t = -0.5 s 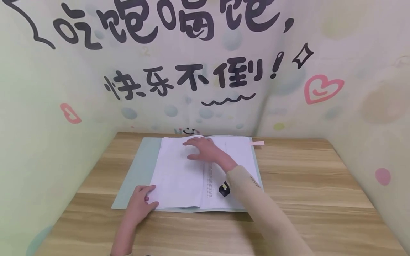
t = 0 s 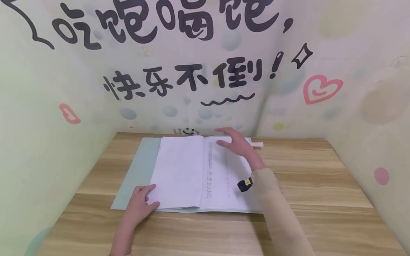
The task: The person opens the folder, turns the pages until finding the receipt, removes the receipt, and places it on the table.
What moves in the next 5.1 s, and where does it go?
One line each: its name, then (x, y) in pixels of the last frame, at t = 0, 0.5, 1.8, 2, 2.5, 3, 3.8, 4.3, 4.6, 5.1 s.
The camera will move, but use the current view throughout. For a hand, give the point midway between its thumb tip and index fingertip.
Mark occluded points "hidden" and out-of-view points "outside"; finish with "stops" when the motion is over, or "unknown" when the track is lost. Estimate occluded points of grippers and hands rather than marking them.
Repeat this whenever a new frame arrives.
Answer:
right hand: (215, 136) (242, 138) (244, 152) (244, 152) (245, 153) (244, 153) (247, 150) (246, 151) (246, 150) (245, 145)

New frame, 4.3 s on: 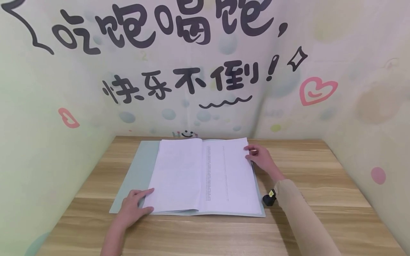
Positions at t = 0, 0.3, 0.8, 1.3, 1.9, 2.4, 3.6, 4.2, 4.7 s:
white printed page: (229, 174) (229, 174) (229, 173) (229, 171) (219, 171) (208, 172) (180, 175) (176, 176) (173, 177)
right hand: (244, 152) (244, 151) (243, 146) (232, 136) (209, 137) (196, 141) (173, 155) (171, 162) (167, 164)

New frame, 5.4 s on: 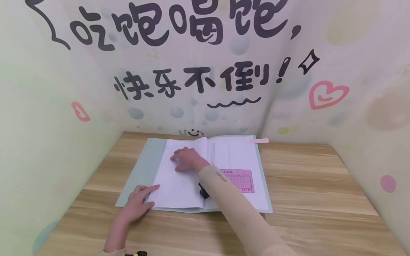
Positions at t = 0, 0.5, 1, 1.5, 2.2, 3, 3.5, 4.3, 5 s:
right hand: (173, 164) (173, 164) (175, 158) (204, 148) (236, 159) (250, 181) stops

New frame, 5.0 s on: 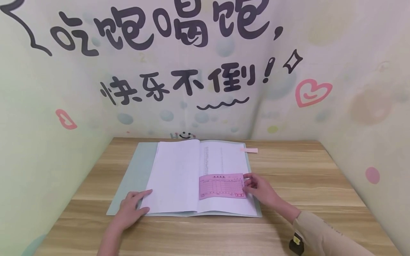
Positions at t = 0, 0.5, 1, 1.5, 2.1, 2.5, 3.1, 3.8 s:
pink receipt: (222, 186) (223, 185) (225, 183) (242, 176) (272, 169) (287, 171) (288, 177) (283, 176)
right hand: (242, 182) (243, 181) (245, 179) (261, 172) (293, 169) (308, 172) (309, 175) (301, 173)

